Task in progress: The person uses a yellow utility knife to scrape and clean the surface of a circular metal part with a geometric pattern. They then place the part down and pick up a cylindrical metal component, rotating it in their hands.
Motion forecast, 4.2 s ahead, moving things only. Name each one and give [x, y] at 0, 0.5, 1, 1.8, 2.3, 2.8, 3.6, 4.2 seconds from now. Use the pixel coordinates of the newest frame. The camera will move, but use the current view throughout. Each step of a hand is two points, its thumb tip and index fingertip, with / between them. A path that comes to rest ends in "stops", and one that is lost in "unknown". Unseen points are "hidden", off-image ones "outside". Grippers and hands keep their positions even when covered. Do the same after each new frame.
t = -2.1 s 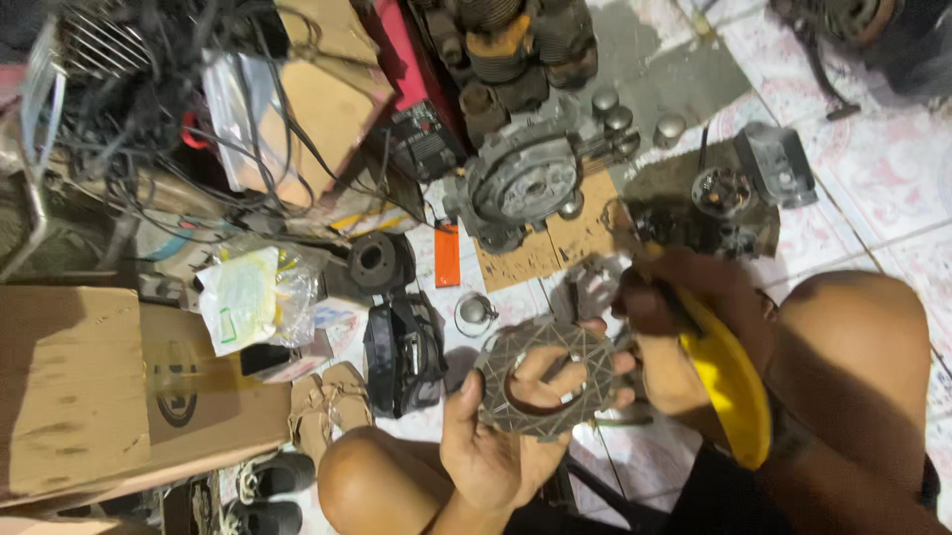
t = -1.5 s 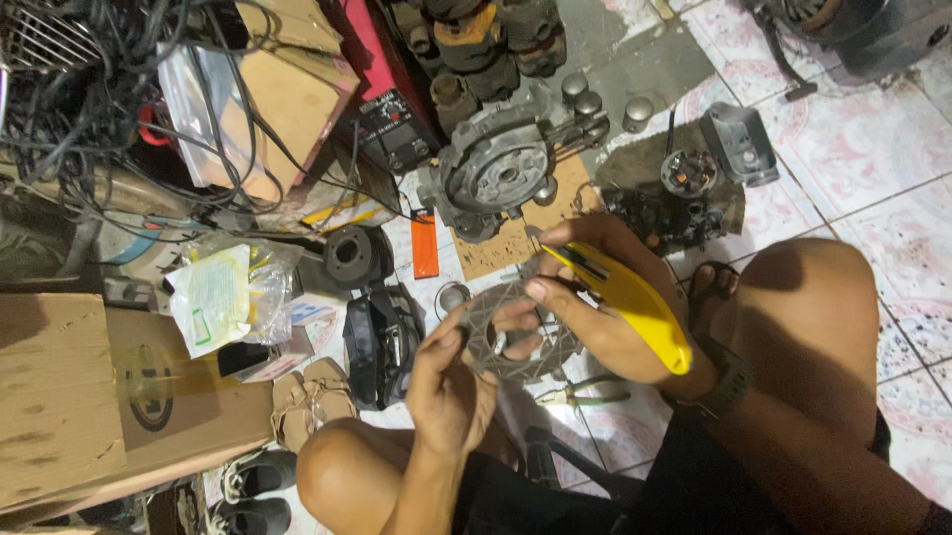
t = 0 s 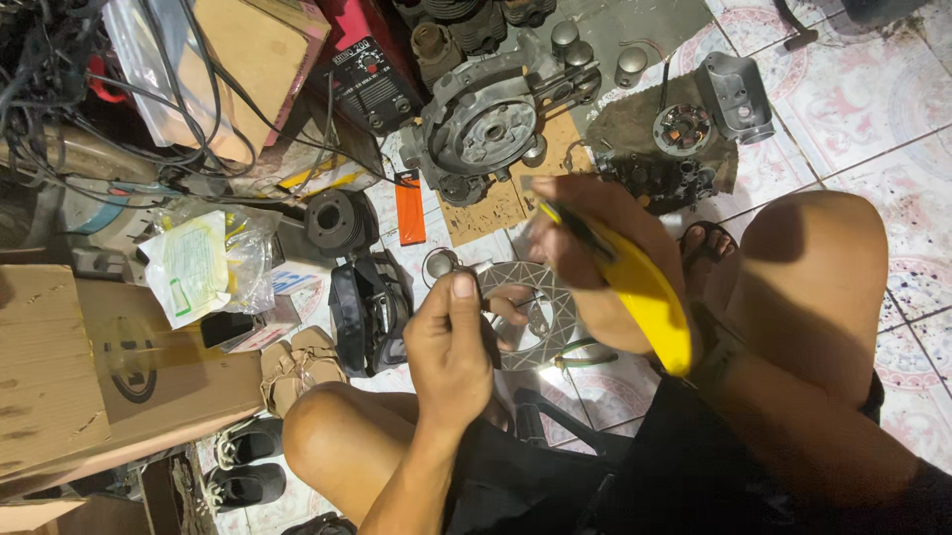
yellow utility knife: [628, 285] [611, 353] [599, 357] [592, 364] [594, 364] [593, 364] [595, 366] [600, 370]
patterned ring-shaped clutch plate: [521, 315] [491, 318] [485, 321] [483, 325] stops
left hand: [464, 284]/[499, 317] [453, 296]/[487, 325] [447, 298]/[471, 346] [442, 300]/[469, 343] [445, 302]/[471, 343] [443, 303]/[477, 323] [440, 302]/[463, 351] [444, 304]/[468, 351]
right hand: [538, 249]/[537, 216] [537, 331]/[521, 287] [517, 321]/[517, 317] [521, 326]/[496, 293] [524, 337]/[491, 301] [510, 331]/[496, 294] [529, 333]/[489, 299] [529, 336]/[500, 295]

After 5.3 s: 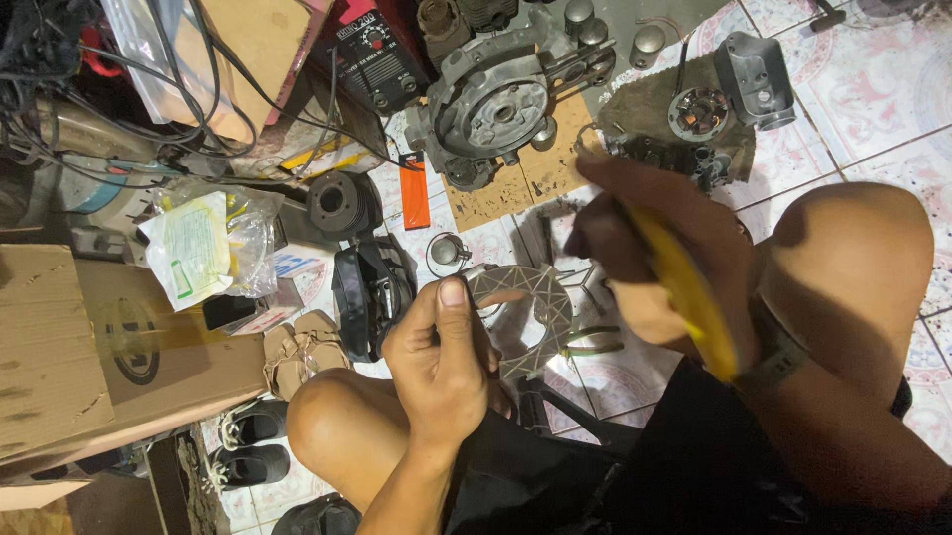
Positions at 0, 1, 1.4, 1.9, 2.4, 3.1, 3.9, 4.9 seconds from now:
yellow utility knife: [677, 282] [631, 283] [692, 277] [647, 282] [675, 253] [543, 280] [473, 295] [507, 296]
patterned ring-shaped clutch plate: [515, 320] [524, 301] [516, 289] [515, 290] [490, 272] [465, 290] [456, 300] [478, 295]
left hand: [453, 292]/[501, 325] [463, 274]/[505, 311] [467, 275]/[502, 295] [467, 275]/[511, 268] [442, 256]/[467, 251] [404, 259]/[455, 262] [439, 282]/[461, 295] [454, 312]/[459, 308]
right hand: [597, 238]/[580, 252] [543, 258]/[533, 215] [592, 255]/[577, 235] [555, 256]/[546, 239] [603, 221]/[593, 210] [490, 277]/[476, 245] [475, 313]/[461, 310] [501, 310]/[494, 282]

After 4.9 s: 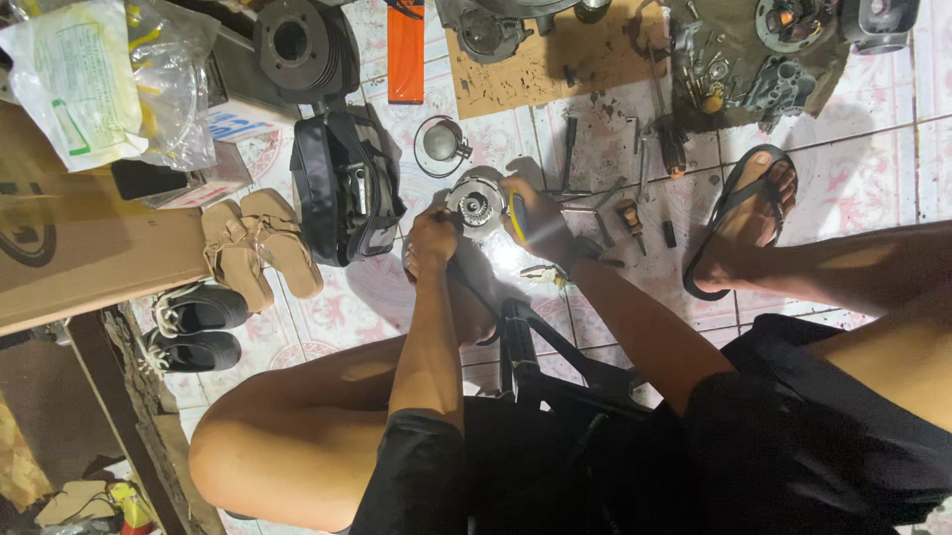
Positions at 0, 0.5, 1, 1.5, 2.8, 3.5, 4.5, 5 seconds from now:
yellow utility knife: [516, 214] [512, 221] [510, 226] [510, 229] [536, 159] [528, 154] [537, 167] [537, 167]
thin metal retaining ring: [439, 147] [439, 147] [439, 147] [439, 147] [439, 147] [434, 138] [453, 209] [475, 205]
left hand: [445, 220]/[451, 215] [446, 213]/[451, 209] [452, 204]/[450, 206] [454, 204]/[437, 199] [436, 193]/[441, 206] [432, 173]/[440, 172] [427, 212]/[433, 217] [455, 211]/[450, 209]
right hand: [506, 230]/[503, 195] [506, 217]/[501, 192] [506, 219]/[499, 194] [508, 224]/[502, 201] [546, 171]/[557, 177] [543, 169]/[548, 174] [512, 220]/[509, 210] [503, 202]/[505, 195]

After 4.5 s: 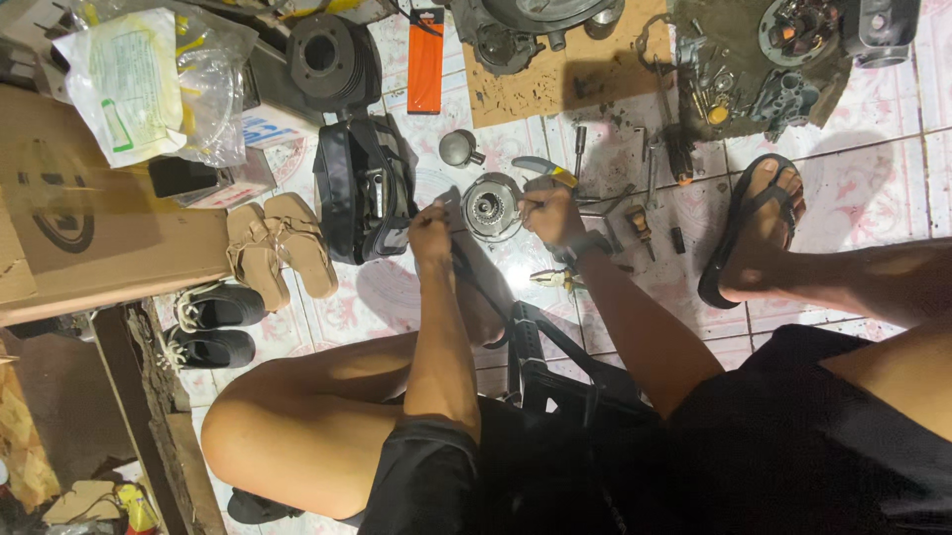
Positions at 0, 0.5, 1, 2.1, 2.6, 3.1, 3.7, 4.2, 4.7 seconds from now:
thin metal retaining ring: [464, 201] [486, 201] stops
left hand: [439, 204]/[445, 210] [466, 207]/[461, 206] [466, 205]/[462, 205] [460, 205]/[462, 209] [462, 203]/[466, 199] [462, 200]/[465, 199] [462, 192]/[465, 191] stops
right hand: [521, 214]/[518, 205] [512, 198]/[514, 192] [508, 193]/[508, 193] [505, 181]/[511, 183] [506, 178]/[509, 183] [510, 178]/[512, 186] [507, 174]/[508, 178] [502, 182]/[506, 172] [511, 189]/[508, 184]

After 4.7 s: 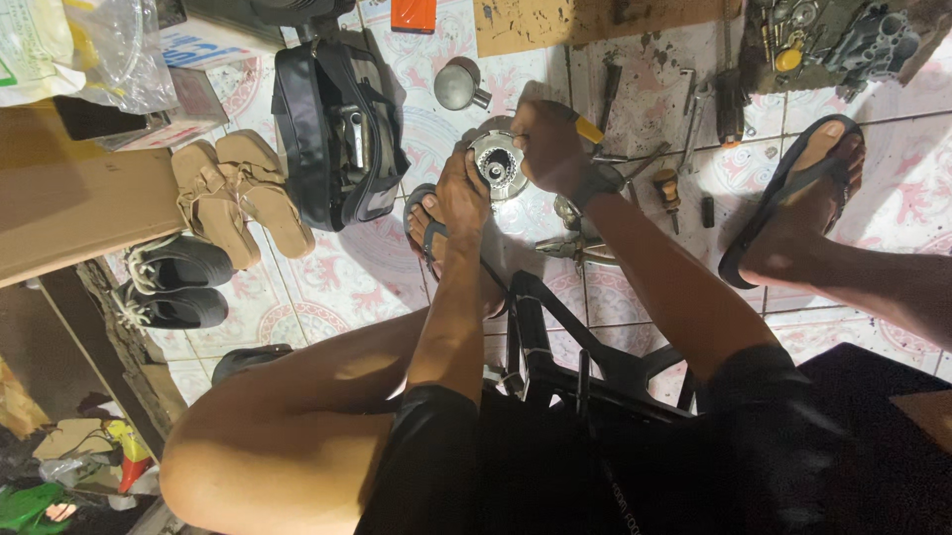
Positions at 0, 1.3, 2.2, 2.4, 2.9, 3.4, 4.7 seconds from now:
left hand: [470, 157]/[473, 151] [478, 153]/[482, 143] [482, 134]/[492, 131] [482, 135]/[492, 132] [472, 141]/[484, 146] [464, 147]/[476, 156] [502, 130]/[489, 156]
right hand: [522, 149]/[518, 143] [523, 167]/[520, 145] [520, 173]/[529, 144] [523, 174]/[527, 141] [515, 167]/[527, 138] [518, 143]/[509, 133] [521, 138]/[507, 134]

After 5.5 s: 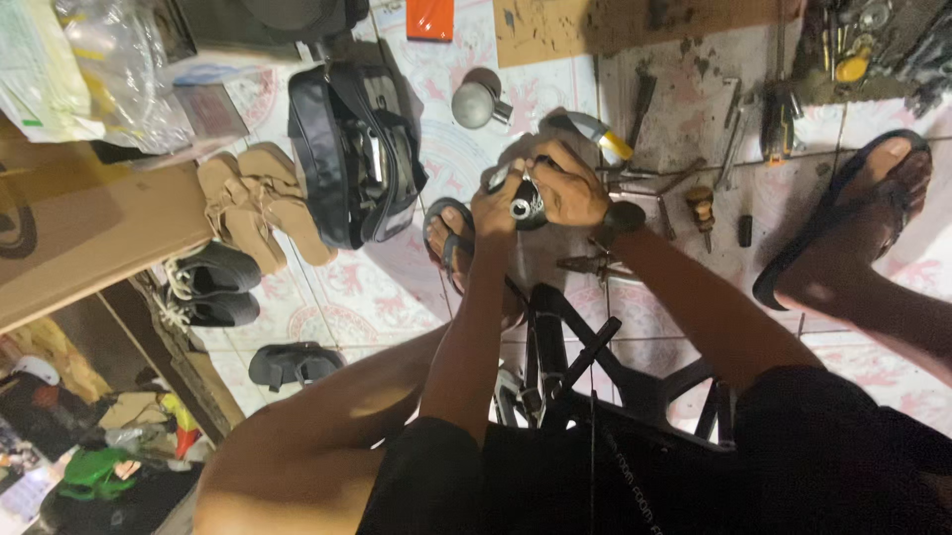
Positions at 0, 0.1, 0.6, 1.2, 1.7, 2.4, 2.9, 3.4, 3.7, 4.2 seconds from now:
cylindrical metal clutch assembly: [522, 201] [530, 195] [527, 202] [531, 191] [530, 198] [547, 223] [639, 291] [691, 378] [668, 374] [648, 287]
left hand: [535, 158]/[513, 178] [533, 159]/[513, 178] [535, 165]/[516, 179] [508, 171]/[514, 185] [496, 184]/[514, 193] [488, 184]/[546, 197] [570, 240]/[672, 260] [645, 372]/[750, 368] [614, 312]/[702, 293] [625, 268]/[635, 236]
right hand: [542, 177]/[536, 179] [542, 179]/[538, 180] [541, 198]/[537, 182] [544, 170]/[542, 160] [543, 166]/[539, 158] [593, 269]/[573, 221] [699, 328]/[697, 288] [706, 400]/[727, 335] [731, 439]/[720, 375] [674, 346]/[692, 296]

